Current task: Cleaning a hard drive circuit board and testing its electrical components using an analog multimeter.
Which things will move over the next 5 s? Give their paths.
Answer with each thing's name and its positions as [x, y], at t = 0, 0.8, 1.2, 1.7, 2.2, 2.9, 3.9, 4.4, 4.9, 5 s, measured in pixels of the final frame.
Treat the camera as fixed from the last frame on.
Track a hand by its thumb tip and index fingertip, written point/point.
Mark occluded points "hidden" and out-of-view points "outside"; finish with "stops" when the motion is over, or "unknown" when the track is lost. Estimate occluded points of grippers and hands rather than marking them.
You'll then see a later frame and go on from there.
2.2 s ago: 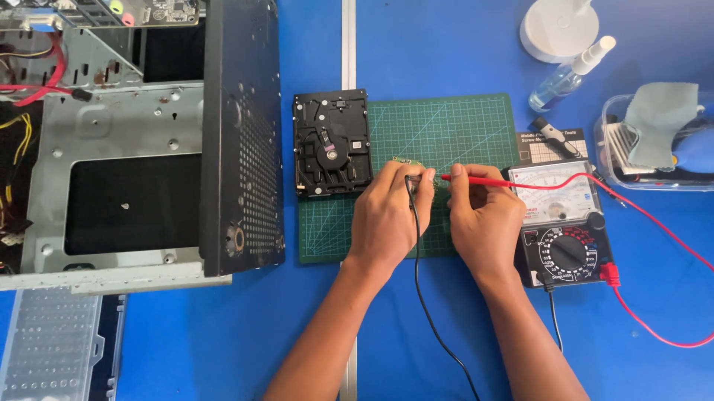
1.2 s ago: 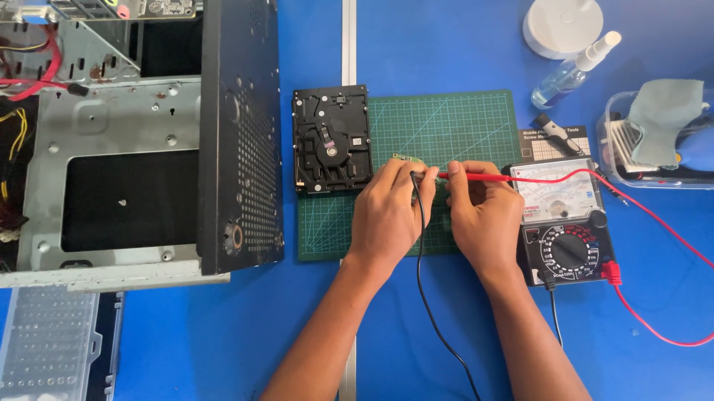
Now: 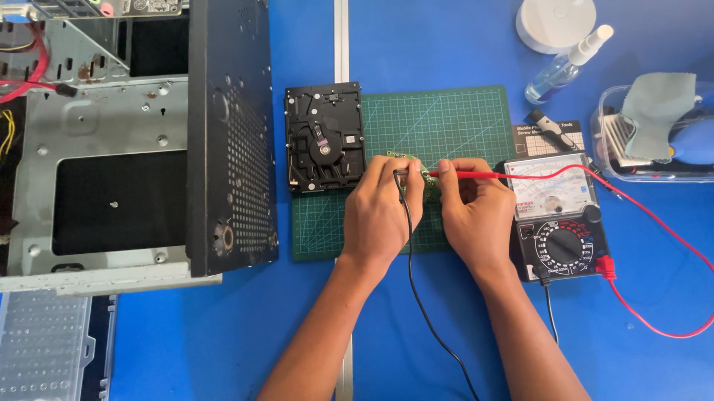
left hand: [416, 163]/[410, 173] [418, 162]/[412, 179] [418, 161]/[412, 176] [418, 162]/[413, 172] [415, 164]/[412, 175] [416, 164]/[411, 184] [416, 165]/[414, 180] [414, 165]/[412, 186] [408, 168]/[406, 186] [408, 167]/[406, 187]

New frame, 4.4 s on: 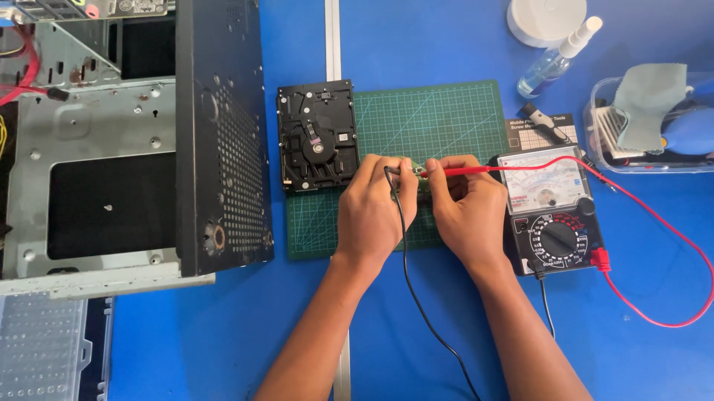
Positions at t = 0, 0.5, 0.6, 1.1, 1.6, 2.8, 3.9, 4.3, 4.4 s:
right hand: [432, 162]/[436, 175] [436, 161]/[438, 175] [437, 161]/[439, 175] [443, 157]/[443, 168] stops

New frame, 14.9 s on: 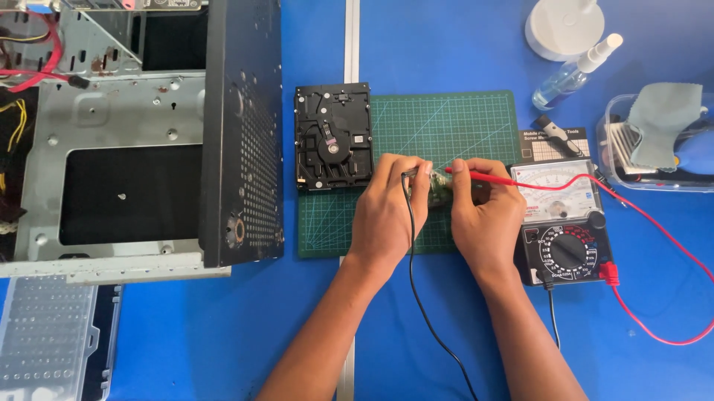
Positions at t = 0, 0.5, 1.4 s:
right hand: [459, 161]/[459, 171] [447, 167]/[449, 177] [441, 170]/[444, 178]

